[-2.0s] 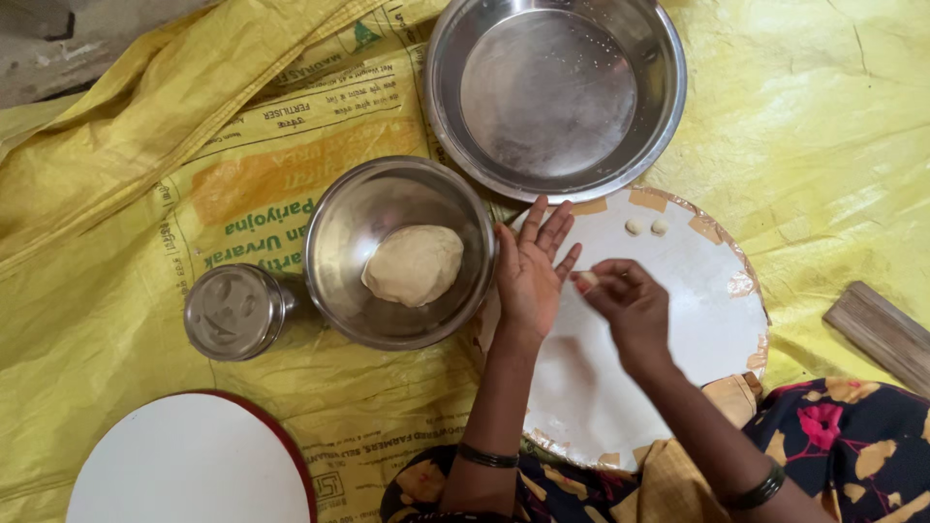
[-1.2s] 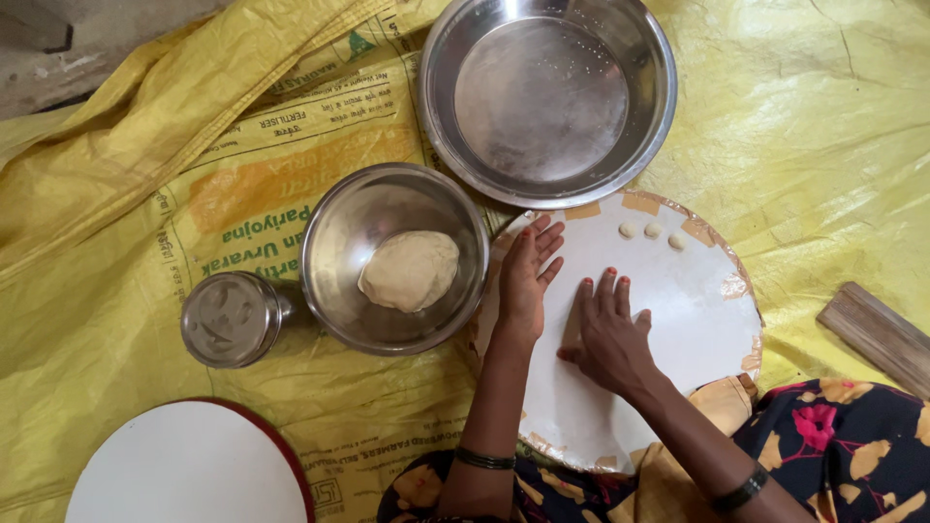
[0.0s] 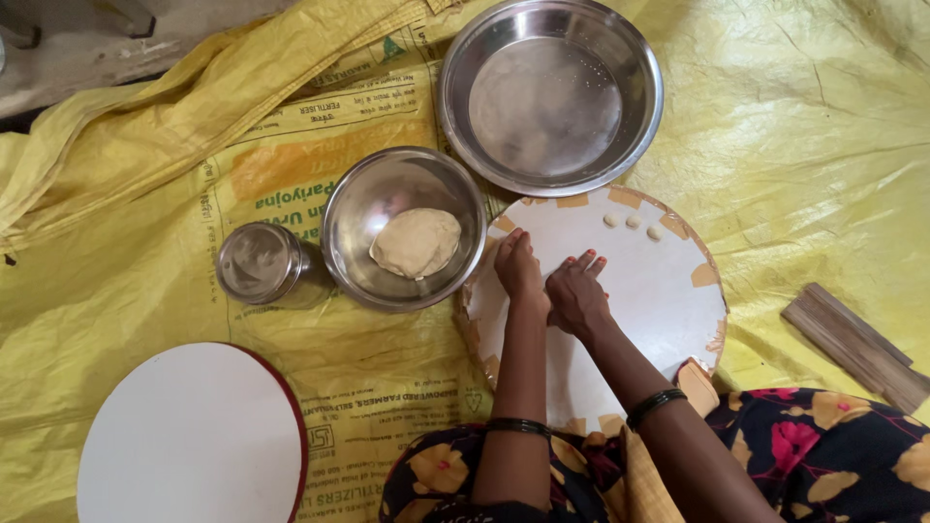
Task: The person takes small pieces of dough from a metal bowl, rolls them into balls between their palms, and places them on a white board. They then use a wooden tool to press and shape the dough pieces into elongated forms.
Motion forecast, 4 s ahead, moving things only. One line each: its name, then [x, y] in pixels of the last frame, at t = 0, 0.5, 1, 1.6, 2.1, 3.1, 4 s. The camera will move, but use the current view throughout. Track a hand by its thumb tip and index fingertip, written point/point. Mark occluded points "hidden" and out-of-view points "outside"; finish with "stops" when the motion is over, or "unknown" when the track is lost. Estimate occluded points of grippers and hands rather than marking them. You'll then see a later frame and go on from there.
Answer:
left hand: [524, 235]/[522, 230] [522, 230]/[518, 224] [488, 224]/[490, 211] [395, 230]/[414, 247] [393, 226]/[409, 223] [392, 223]/[416, 216] [537, 215]/[551, 211]
right hand: [549, 325]/[577, 259] [554, 317]/[572, 272] [544, 323]/[572, 254] [460, 236]/[453, 219] [440, 232]/[438, 223] [443, 238]/[435, 224] [557, 240]/[550, 230]

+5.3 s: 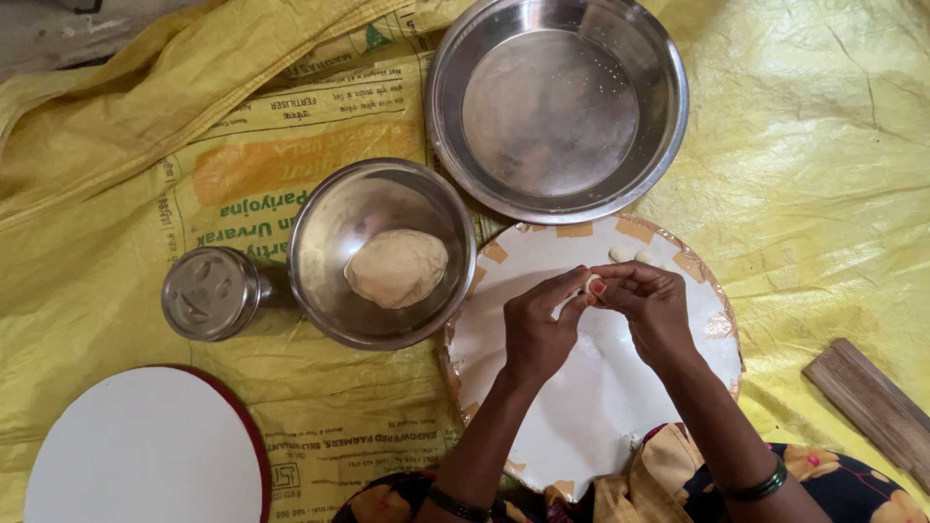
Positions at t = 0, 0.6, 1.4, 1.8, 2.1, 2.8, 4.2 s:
left hand: [586, 298]/[584, 269] [579, 286]/[569, 269] [567, 286]/[563, 257] [570, 284]/[558, 261] [562, 284]/[551, 264] [575, 292]/[574, 297] [561, 287]/[567, 288]
right hand: [599, 286]/[595, 273] [590, 287]/[589, 273] [594, 286]/[585, 274] [581, 290]/[579, 272] [575, 298]/[570, 273] [576, 301]/[570, 280] [608, 276]/[595, 267]

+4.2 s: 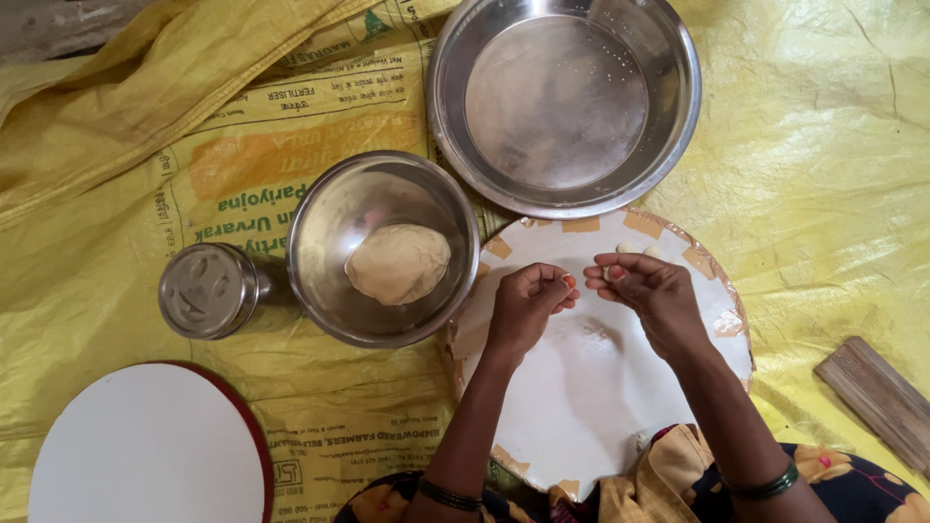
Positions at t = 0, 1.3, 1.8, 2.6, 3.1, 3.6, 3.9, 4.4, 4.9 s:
small dough ball: [607, 273] hidden hidden hidden hidden hidden [535, 292] [535, 300] [535, 307]
left hand: [565, 283]/[571, 283] [534, 258]/[544, 266] [469, 251]/[536, 210] [460, 251]/[543, 209] [459, 252]/[538, 207] [452, 255]/[532, 203] [447, 254]/[527, 203] [449, 255]/[530, 207] [453, 254]/[535, 208]
right hand: [614, 270]/[601, 260] [607, 274]/[597, 263] [539, 351]/[529, 294] [545, 369]/[527, 308] [550, 355]/[541, 294] [551, 359]/[537, 300] [549, 351]/[536, 291] [553, 364]/[528, 306] [545, 317]/[537, 299]

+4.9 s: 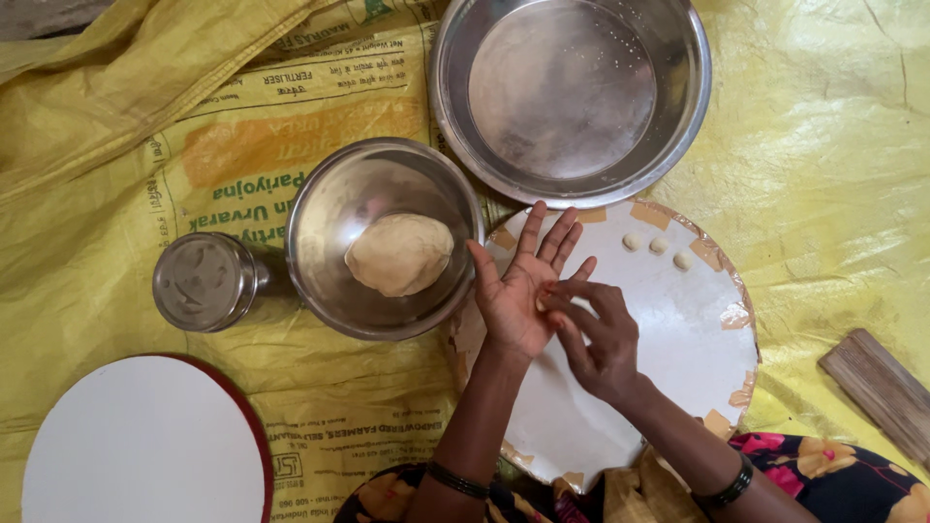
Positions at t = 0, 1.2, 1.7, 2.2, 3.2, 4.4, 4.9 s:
small dough ball: [542, 302] hidden [659, 231] stops
left hand: [461, 247]/[544, 201] [488, 241]/[531, 222] [488, 244]/[510, 230] [333, 270]/[344, 249] [392, 246]/[412, 239] [564, 269]/[576, 260] [564, 271]/[575, 262]
right hand: [555, 312]/[547, 294] [638, 232]/[634, 221] [571, 270]/[573, 254] [468, 266]/[458, 253] [439, 274]/[434, 261] [616, 298]/[605, 287] [616, 299]/[607, 282]

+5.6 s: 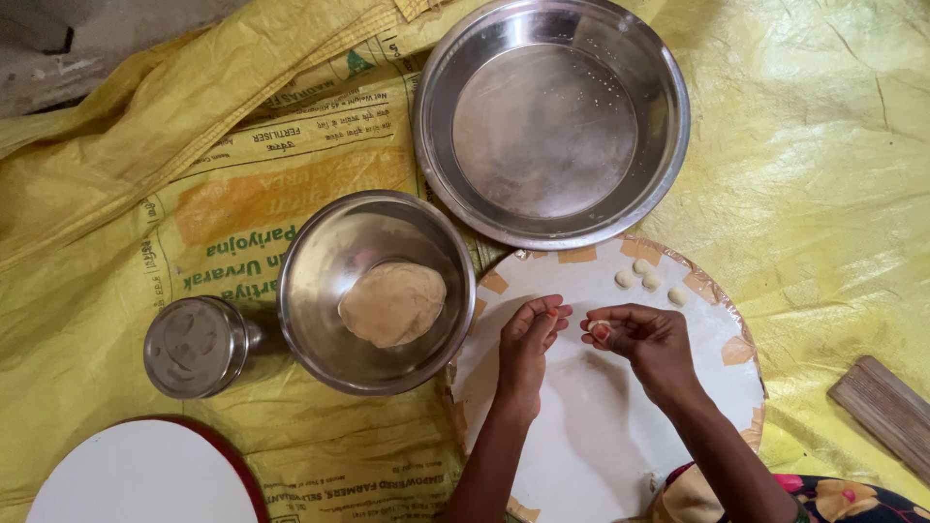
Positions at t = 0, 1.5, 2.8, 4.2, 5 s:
left hand: [549, 311]/[561, 302] [514, 294]/[554, 276] [459, 292]/[537, 248] [481, 294]/[551, 250] [460, 297]/[525, 253]
right hand: [597, 328]/[591, 314] [584, 337]/[575, 315] [549, 394]/[529, 341] [534, 411]/[521, 328] [535, 370]/[524, 301]

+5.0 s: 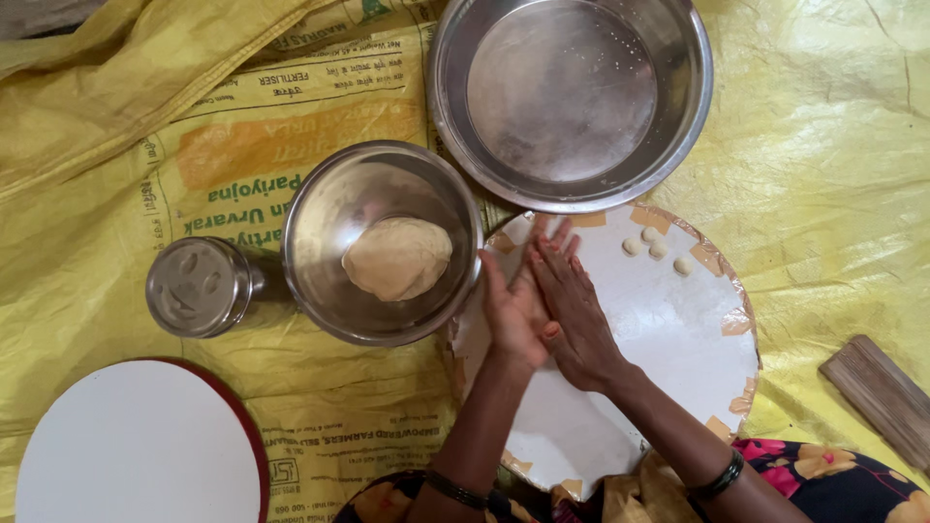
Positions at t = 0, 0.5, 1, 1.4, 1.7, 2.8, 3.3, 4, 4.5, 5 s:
small dough ball: hidden [558, 289] hidden hidden hidden [607, 223] stops
small pinch of dough: hidden hidden hidden hidden hidden hidden hidden hidden [436, 234] [501, 242]
left hand: [472, 255]/[541, 215] [451, 244]/[524, 202] [470, 240]/[527, 208] [480, 222]/[503, 202] [356, 233]/[375, 215] [365, 224]/[391, 216] [376, 222]/[405, 211] [395, 224]/[421, 212] [399, 222]/[422, 212] [481, 230]/[501, 216]
right hand: [546, 333]/[537, 263] [573, 306]/[557, 284] [619, 268]/[616, 255] [627, 242]/[621, 237] [566, 227]/[555, 220] [429, 250]/[414, 229] [421, 250]/[414, 239] [431, 256]/[418, 235] [435, 233]/[431, 226] [509, 250]/[504, 227]

